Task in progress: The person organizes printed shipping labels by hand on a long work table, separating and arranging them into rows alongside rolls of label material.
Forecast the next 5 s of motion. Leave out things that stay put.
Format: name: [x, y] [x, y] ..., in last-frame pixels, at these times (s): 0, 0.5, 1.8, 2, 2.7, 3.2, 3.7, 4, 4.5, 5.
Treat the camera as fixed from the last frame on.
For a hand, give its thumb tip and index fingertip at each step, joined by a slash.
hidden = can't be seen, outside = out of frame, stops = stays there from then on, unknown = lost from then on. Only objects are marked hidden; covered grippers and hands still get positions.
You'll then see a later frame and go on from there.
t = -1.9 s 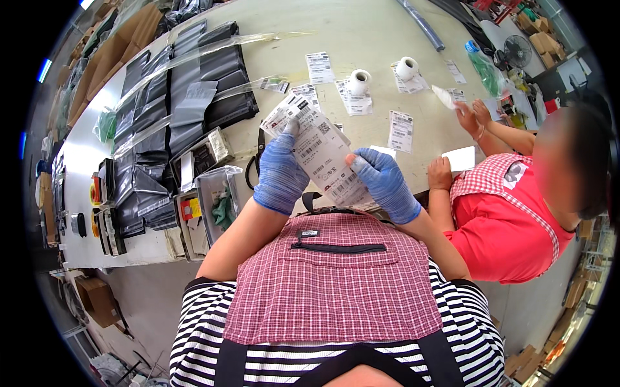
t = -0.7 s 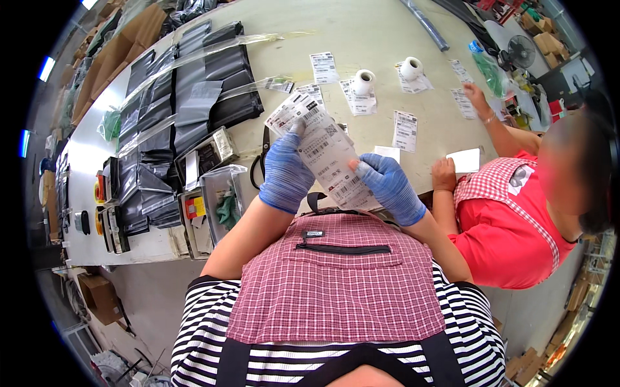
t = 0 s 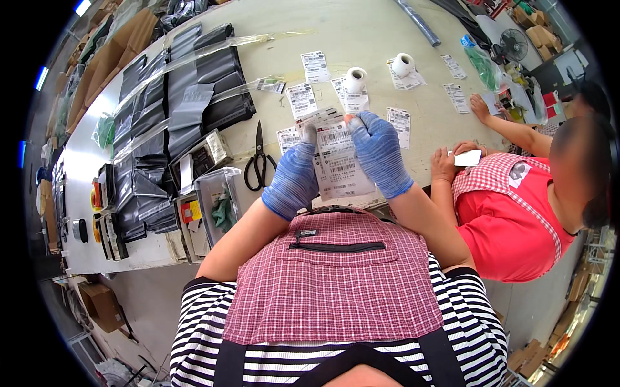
long strip of shipping labels: [341, 164] [331, 173] [363, 134] [361, 124] [340, 134] [362, 180] [352, 164] [340, 153] [343, 162] [344, 161]
small stack of shipping labels: [310, 122] [282, 118] [280, 73] stops
small stack of shipping labels: hidden hidden hidden hidden hidden [312, 117] [312, 134] [294, 116] [289, 118] [289, 116]
left hand: [318, 127]/[334, 132] [298, 124]/[314, 120] [276, 67]/[263, 58] [299, 65]/[297, 74] [320, 98]/[336, 96] [278, 95]/[294, 91] [331, 126]/[351, 127] [304, 113]/[328, 112] [304, 115]/[324, 111] [301, 111]/[318, 111]
right hand: [350, 118]/[349, 123] [347, 168]/[343, 170] [379, 143]/[375, 145] [376, 131]/[373, 134] [366, 148]/[361, 149] [373, 148]/[367, 151] [365, 115]/[364, 120] [363, 150]/[360, 159] [364, 164]/[360, 174] [369, 160]/[363, 164]

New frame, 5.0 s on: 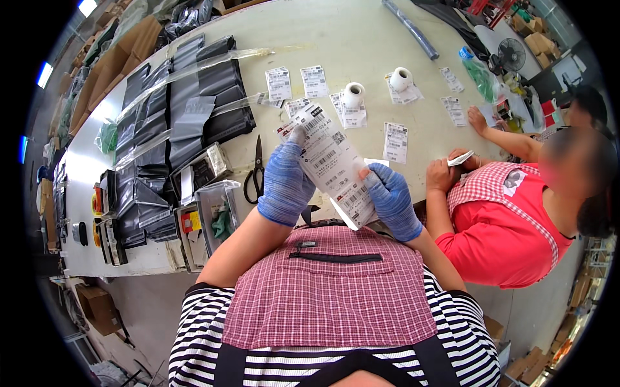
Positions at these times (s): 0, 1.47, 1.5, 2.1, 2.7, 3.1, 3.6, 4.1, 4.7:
long strip of shipping labels: [339, 174] [340, 179] [340, 179] [341, 180] [360, 198] [357, 200] [355, 199] stops
small stack of shipping labels: [287, 131] [285, 128] [285, 128] [285, 129] [309, 138] [314, 139] [294, 127] stops
left hand: [299, 126]/[315, 125] [297, 124]/[313, 122] [297, 124]/[313, 122] [298, 126]/[313, 122] [282, 115]/[295, 111] [292, 117]/[306, 114] [287, 115]/[304, 114] stops
right hand: [364, 173]/[358, 177] [361, 169]/[361, 177] [361, 169]/[361, 177] [361, 170]/[360, 179] [371, 168]/[363, 164] [360, 160]/[357, 160] [362, 162]/[361, 165] stops

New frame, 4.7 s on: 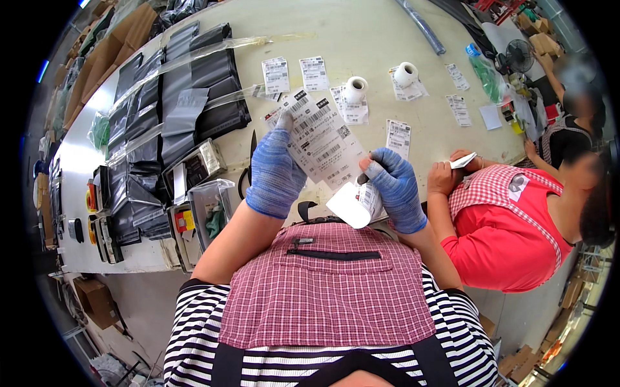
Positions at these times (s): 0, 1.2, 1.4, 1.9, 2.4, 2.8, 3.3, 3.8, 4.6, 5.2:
long strip of shipping labels: [356, 202] [385, 151] [384, 149] [374, 147] [364, 120] [376, 122] [330, 163] [333, 174] [332, 171] [331, 181]
small stack of shipping labels: [294, 126] [358, 177] [354, 166] [341, 156] [331, 138] [296, 124] [287, 131] [290, 130] [288, 122] [275, 116]
single white shipping label: [329, 145] [391, 105] [395, 97] [435, 126] [441, 122] stops
left hand: [286, 112]/[302, 110] [356, 165]/[366, 160] [354, 157]/[360, 157] [336, 140]/[345, 138] [321, 119]/[336, 120] [280, 107]/[296, 103] [278, 115]/[324, 116] [301, 129]/[330, 126] [294, 117]/[323, 116] [279, 115]/[299, 108]
right hand: [364, 162]/[363, 165] [398, 127]/[395, 129] [403, 121]/[399, 123] [447, 137]/[448, 137] [411, 101]/[401, 103] [388, 133]/[382, 124] [347, 159]/[352, 168] [346, 166]/[355, 176] [346, 162]/[356, 173] [346, 163]/[342, 174]

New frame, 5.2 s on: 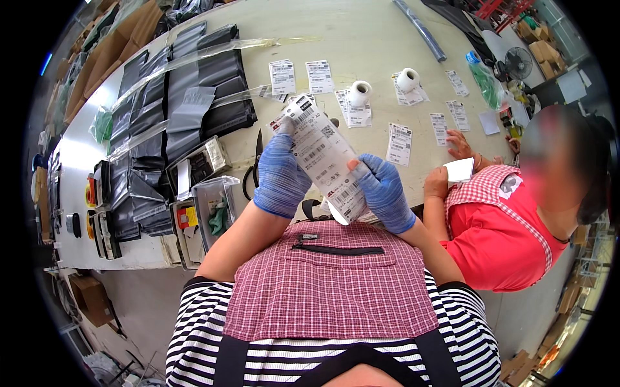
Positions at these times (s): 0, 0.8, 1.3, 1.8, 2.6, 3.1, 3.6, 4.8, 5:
long strip of shipping labels: [337, 179] [348, 173] [337, 169] [339, 170] [337, 170] [335, 176] [334, 178] [358, 199] [358, 197]
small stack of shipping labels: [287, 118] [326, 140] [293, 115] [295, 116] [285, 117] [283, 120] [282, 123] [278, 108] [284, 107]
left hand: [292, 117]/[309, 111] [332, 137]/[343, 143] [298, 115]/[320, 113] [303, 116]/[319, 114] [295, 116]/[310, 112] [292, 120]/[308, 115] [290, 124]/[309, 117] [287, 104]/[303, 99] [297, 103]/[313, 101]
right hand: [352, 163]/[347, 173] [360, 119]/[360, 133] [353, 163]/[347, 169] [355, 163]/[352, 169] [355, 157]/[354, 165] [353, 160]/[353, 168] [352, 162]/[353, 174] [360, 163]/[354, 161] [360, 159]/[354, 159]

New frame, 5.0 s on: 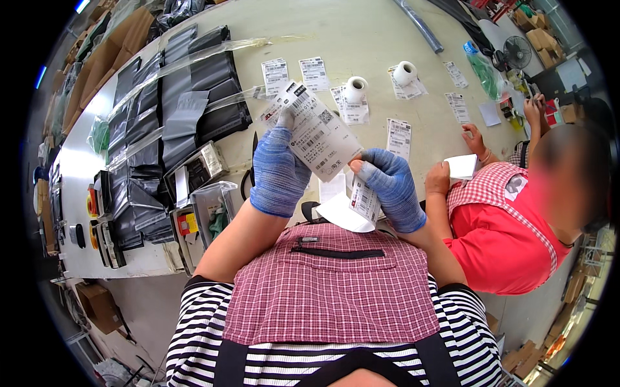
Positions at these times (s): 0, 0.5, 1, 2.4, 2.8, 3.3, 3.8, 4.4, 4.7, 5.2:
long strip of shipping labels: [356, 205] [356, 198] [360, 190] [361, 184] [371, 189] [372, 178] [367, 170] [361, 165] stops
small stack of shipping labels: [274, 113] [285, 111] [292, 104] [324, 123] [328, 121] [336, 126] [350, 130] [349, 126] stops
single white shipping label: [322, 135] [330, 135] [336, 128] [428, 116] [448, 123] [454, 111] stops
left hand: [287, 110]/[305, 105] [294, 110]/[308, 104] [294, 103]/[307, 96] [295, 100]/[307, 95] [302, 100]/[312, 97] [311, 103]/[321, 104] [344, 123]/[345, 126] [342, 123]/[339, 132] stops
right hand: [356, 165]/[351, 164] [361, 157]/[358, 164] [368, 149]/[363, 153] [435, 141]/[431, 138] [449, 144]/[444, 140] [399, 141]/[395, 136] [368, 140]/[366, 144] [364, 135]/[362, 141] stops

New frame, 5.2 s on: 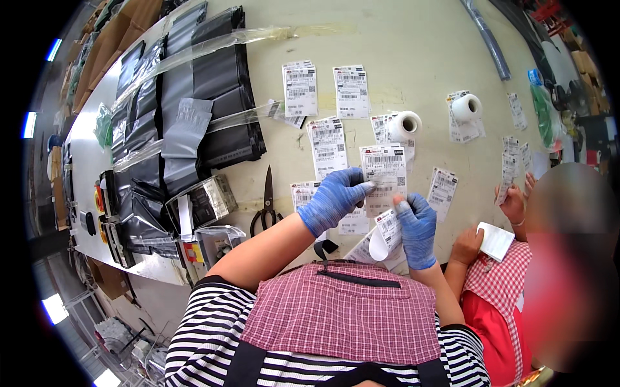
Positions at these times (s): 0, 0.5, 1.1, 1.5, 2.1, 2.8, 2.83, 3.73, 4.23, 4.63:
long strip of shipping labels: [385, 234] [386, 229] [411, 211] [392, 210] [392, 216] [400, 232] [396, 235] [350, 301] [378, 300] [366, 292]
small stack of shipping labels: [385, 178] [386, 64] [412, 78] stops
small stack of shipping labels: hidden hidden hidden hidden hidden hidden hidden [289, 265] [295, 254] [352, 260]
left hand: [376, 183]/[372, 186] [379, 60]/[377, 64] [413, 166]/[406, 166] [385, 202]/[389, 182] [383, 215]/[386, 196] [397, 226]/[400, 198] [394, 231]/[398, 201] [297, 271]/[335, 243] [268, 242]/[290, 213] [364, 273]/[377, 248]
right hand: [398, 199]/[396, 204] [395, 196]/[394, 191] [434, 181]/[435, 174] [479, 186]/[492, 184] [482, 184]/[494, 181] [416, 243]/[405, 233] [413, 246]/[402, 236] [379, 290]/[374, 281] [411, 279]/[399, 273] [398, 261]/[391, 252]

